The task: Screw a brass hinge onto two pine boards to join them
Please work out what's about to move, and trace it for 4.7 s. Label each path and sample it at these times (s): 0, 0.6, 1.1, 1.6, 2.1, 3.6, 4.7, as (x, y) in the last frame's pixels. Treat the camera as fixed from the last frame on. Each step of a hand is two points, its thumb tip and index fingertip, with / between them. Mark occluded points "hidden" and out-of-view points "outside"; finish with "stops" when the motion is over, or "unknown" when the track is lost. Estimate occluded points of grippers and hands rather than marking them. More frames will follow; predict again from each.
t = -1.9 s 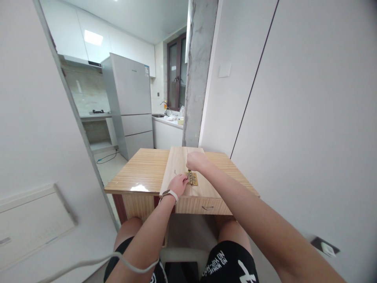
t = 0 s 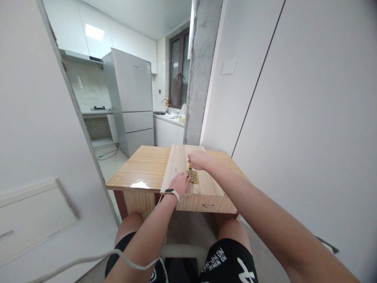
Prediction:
yellow and black screwdriver: (190, 166) (190, 165) (192, 167) (192, 165) (194, 165) (217, 172) (219, 173)
left hand: (189, 177)/(189, 180) (189, 176)/(189, 179) (189, 176)/(191, 177) (189, 176)/(190, 178) (189, 174)/(190, 177) (181, 172)/(182, 169) (198, 177)/(201, 178)
right hand: (190, 162)/(192, 162) (191, 162)/(190, 161) (192, 162)/(194, 160) (194, 162)/(193, 161) (193, 162)/(196, 160) (218, 168)/(215, 166) (219, 170)/(216, 167)

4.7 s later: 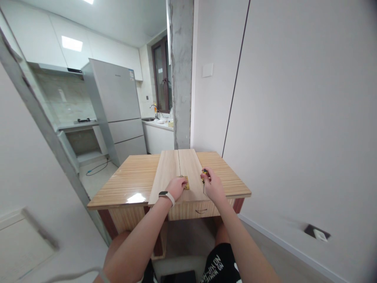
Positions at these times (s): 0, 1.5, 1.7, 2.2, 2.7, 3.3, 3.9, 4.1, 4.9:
yellow and black screwdriver: (204, 177) (205, 176) (205, 176) (205, 176) (204, 176) (202, 175) (189, 170) stops
right hand: (203, 175)/(201, 171) (204, 176)/(201, 172) (203, 176)/(201, 172) (204, 176)/(202, 172) (203, 176)/(201, 172) (201, 170)/(201, 167) (189, 164)/(188, 162) stops

